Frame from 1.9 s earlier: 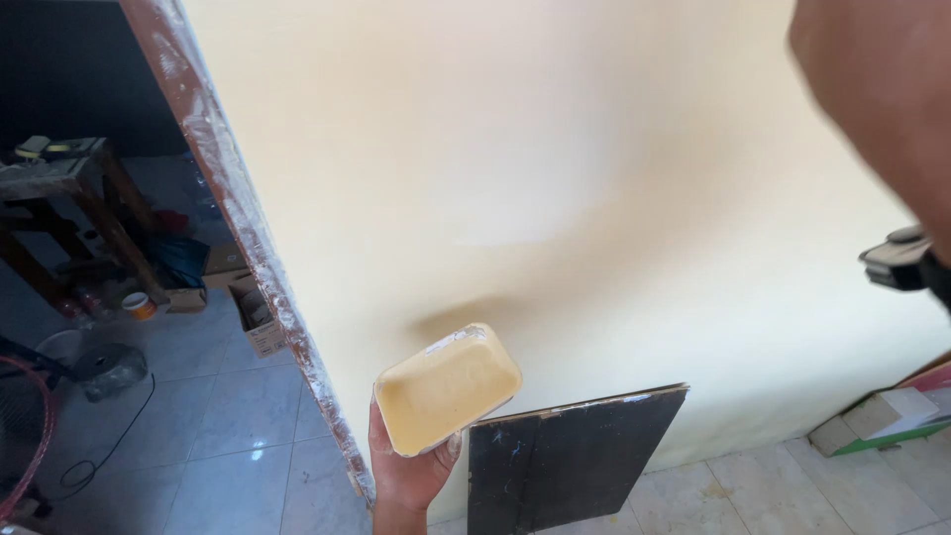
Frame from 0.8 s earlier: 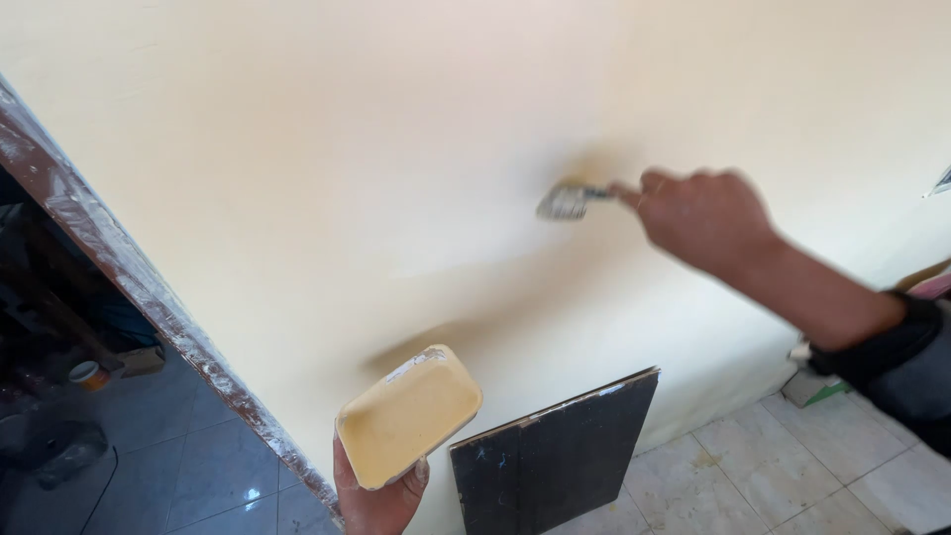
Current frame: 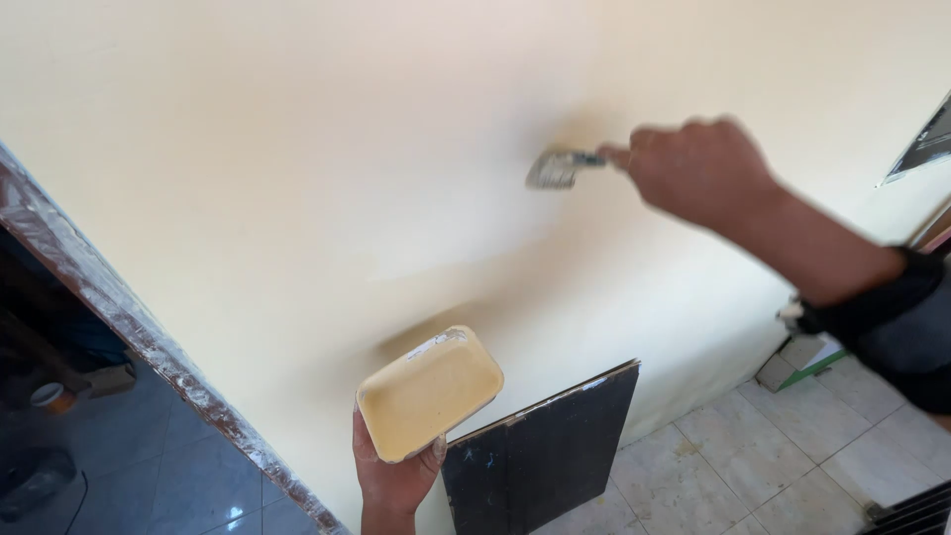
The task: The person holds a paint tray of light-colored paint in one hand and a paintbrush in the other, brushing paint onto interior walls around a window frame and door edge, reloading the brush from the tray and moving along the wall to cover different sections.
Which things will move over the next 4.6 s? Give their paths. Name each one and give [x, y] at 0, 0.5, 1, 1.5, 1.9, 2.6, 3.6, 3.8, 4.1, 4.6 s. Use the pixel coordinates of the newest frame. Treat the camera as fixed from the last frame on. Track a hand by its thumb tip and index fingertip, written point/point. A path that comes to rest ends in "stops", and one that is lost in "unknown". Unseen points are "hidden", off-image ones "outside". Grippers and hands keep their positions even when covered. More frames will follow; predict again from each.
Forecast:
paint tray: [429, 392] [432, 400] [375, 433] [276, 526] outside [245, 522] outside outside outside outside
green-handled paintbrush: [576, 162] [587, 62] [570, 310] [503, 389] [480, 383] [448, 385] outside outside outside outside
left hand: [361, 401]/[407, 382] [364, 405]/[410, 381] [300, 454]/[346, 419] outside/[245, 516] outside outside/[209, 512] outside/[236, 522] outside outside outside
right hand: [639, 165]/[610, 155] [659, 120]/[621, 77] [596, 322]/[585, 307] [526, 394]/[526, 386] [510, 389]/[502, 375] [478, 390]/[471, 374] outside outside outside outside

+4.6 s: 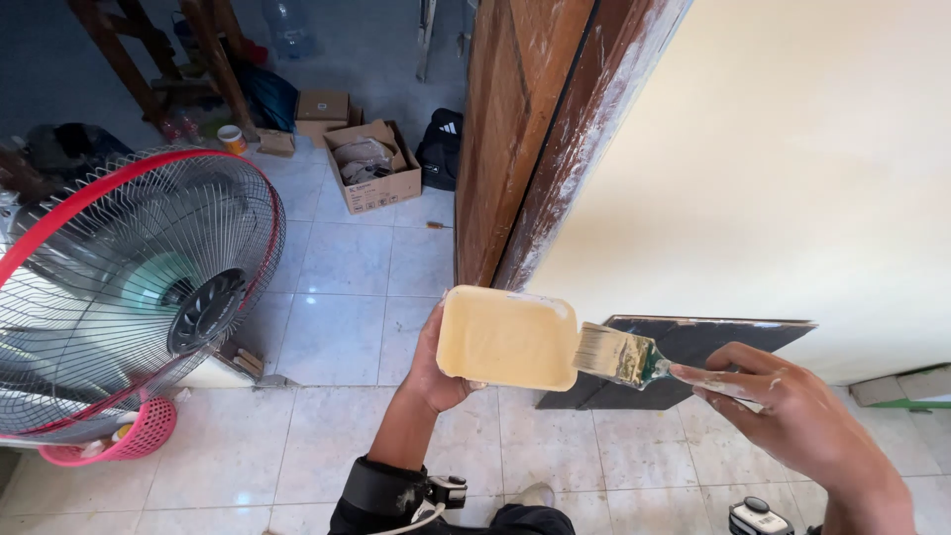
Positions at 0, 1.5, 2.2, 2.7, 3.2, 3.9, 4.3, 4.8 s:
paint tray: [508, 339] [508, 304] [501, 292] [485, 289] [469, 293] [480, 291] [481, 279] [468, 283]
green-handled paintbrush: [654, 366] [661, 227] [707, 150] [752, 118] [626, 277] [661, 224] [697, 163] [671, 158]
left hand: [445, 295]/[496, 305] [445, 273]/[491, 277] [440, 262]/[484, 264] [426, 258]/[471, 259] [407, 271]/[450, 269] [424, 263]/[463, 264] [421, 257]/[465, 257] [399, 265]/[456, 259]
right hand: [699, 408]/[666, 361] [665, 260]/[675, 239] [715, 190]/[727, 168] [749, 163]/[762, 133] [640, 293]/[641, 280] [665, 255]/[675, 238] [709, 198]/[715, 178] [675, 198]/[688, 173]

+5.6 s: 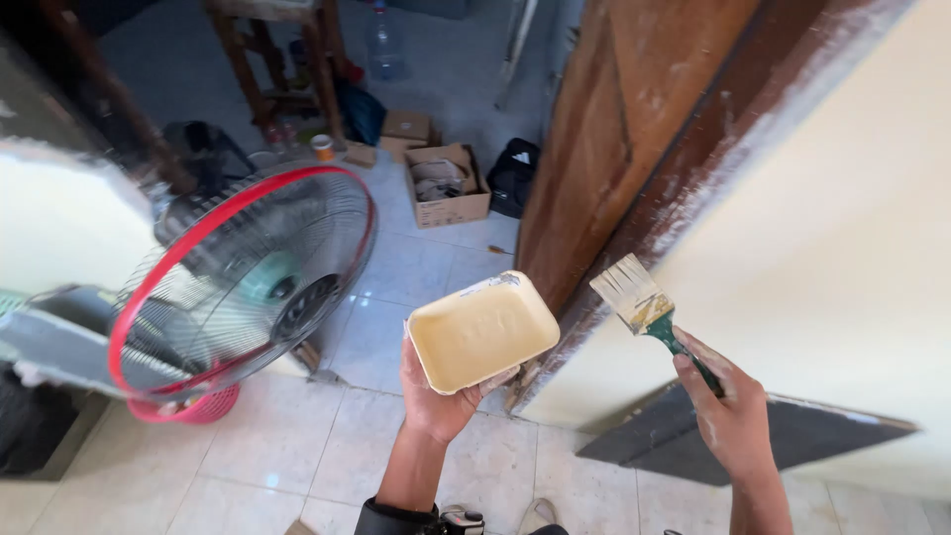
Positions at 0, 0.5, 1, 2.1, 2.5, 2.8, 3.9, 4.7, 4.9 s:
paint tray: [481, 331] [334, 438] outside outside outside outside outside outside outside
green-handled paintbrush: [660, 325] [476, 326] [280, 477] outside outside outside outside outside outside
left hand: [408, 324]/[467, 303] [243, 493]/[293, 429] outside outside outside outside outside outside outside
right hand: [676, 359]/[681, 335] [509, 349]/[497, 320] [332, 472]/[296, 449] outside outside outside outside outside outside

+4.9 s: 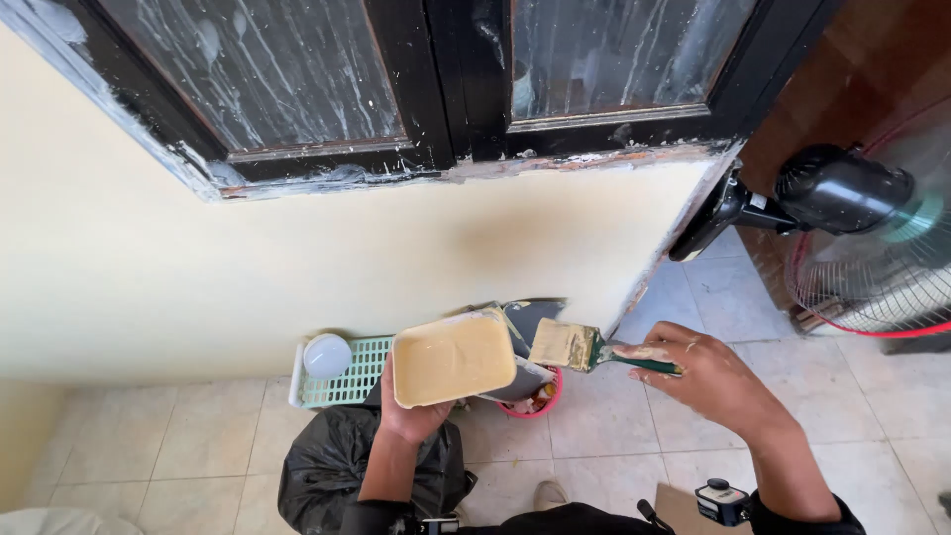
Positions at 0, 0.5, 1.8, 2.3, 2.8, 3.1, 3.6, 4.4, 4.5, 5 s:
paint tray: [453, 357] [419, 335] [482, 242] [481, 244] [475, 246] [481, 248] [488, 247] [516, 212] [524, 210] [538, 203]
green-handled paintbrush: [600, 351] [600, 330] [590, 227] [588, 239] [575, 280] [621, 216] [625, 237] [668, 219] [658, 238] [672, 204]
left hand: [394, 345]/[431, 333] [364, 318]/[402, 308] [425, 225]/[465, 220] [424, 225]/[466, 219] [421, 228]/[462, 223] [428, 227]/[468, 222] [434, 224]/[475, 219] [461, 190]/[503, 189] [469, 187]/[511, 186] [488, 179]/[531, 177]
right hand: [634, 376]/[611, 342] [606, 366]/[607, 347] [591, 254]/[593, 245] [593, 259]/[596, 251] [581, 289]/[585, 289] [622, 244]/[623, 236] [626, 258]/[631, 254] [672, 243]/[671, 241] [662, 256]/[662, 258] [678, 226]/[679, 224]

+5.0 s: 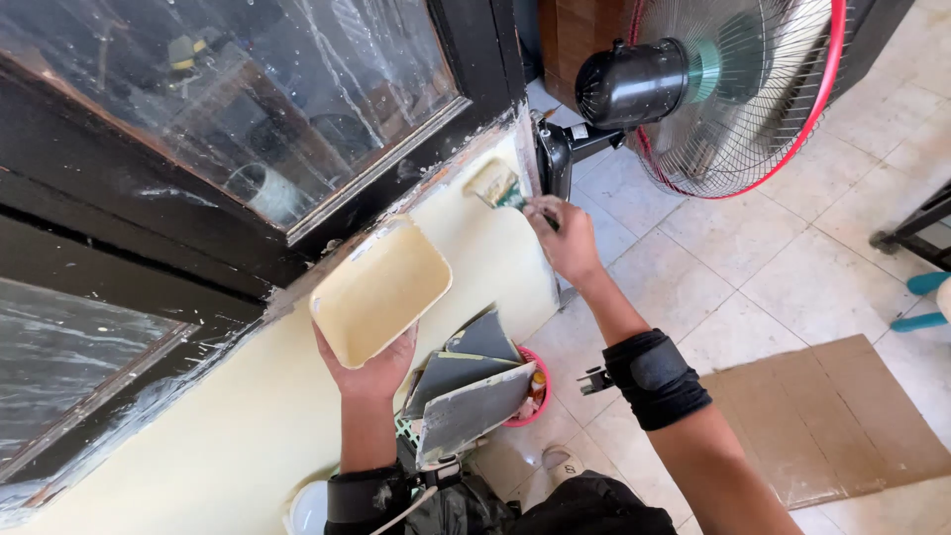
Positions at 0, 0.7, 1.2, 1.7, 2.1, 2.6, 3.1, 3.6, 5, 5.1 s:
paint tray: [380, 291] [339, 334] [311, 364] [292, 385] [287, 409] [332, 385] [362, 356] [434, 366] [453, 379] [449, 385]
green-handled paintbrush: [511, 195] [500, 248] [479, 306] [433, 275] [490, 308] [488, 283] [487, 281] [523, 292] [546, 296] [551, 285]
left hand: [313, 306]/[355, 273] [274, 357]/[314, 319] [247, 393]/[283, 352] [227, 418]/[264, 371] [222, 443]/[257, 397] [274, 405]/[305, 370] [319, 376]/[348, 342] [399, 377]/[422, 355] [436, 382]/[451, 361] [430, 389]/[443, 368]
right hand: [529, 213]/[530, 208] [512, 257]/[514, 251] [485, 312]/[488, 306] [446, 292]/[447, 275] [496, 314]/[501, 313] [502, 295]/[504, 287] [500, 293]/[501, 284] [531, 299]/[533, 296] [553, 302]/[555, 299] [560, 293]/[561, 288]

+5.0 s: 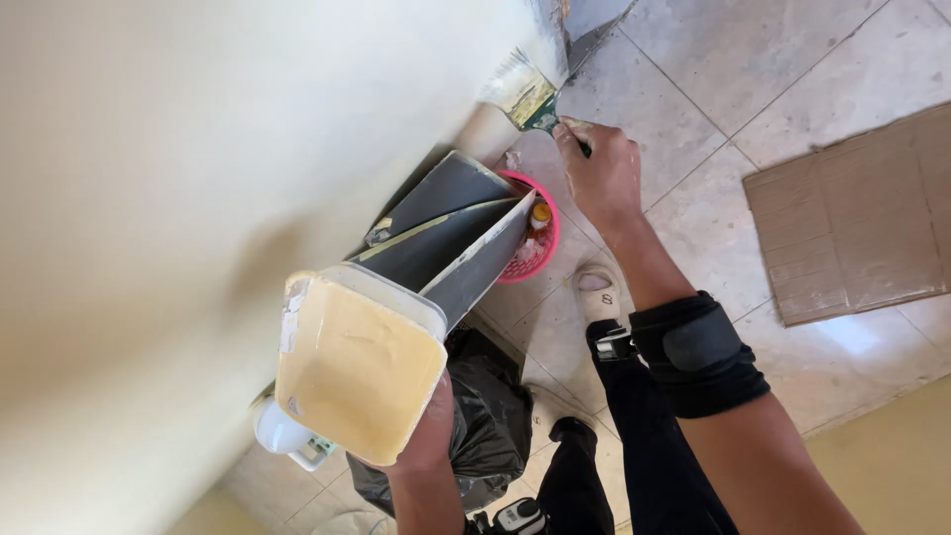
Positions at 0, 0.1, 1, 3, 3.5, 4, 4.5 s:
paint tray: [361, 364] [357, 372] [444, 341] hidden outside outside outside
green-handled paintbrush: [542, 113] [554, 90] [561, 62] [792, 435] outside outside outside
left hand: [323, 385]/[350, 324] [317, 398]/[341, 336] [403, 378]/[413, 308] unknown
right hand: [559, 128]/[563, 115] [577, 112]/[577, 94] [594, 92]/[596, 56] [834, 516]/[824, 451] outside outside outside

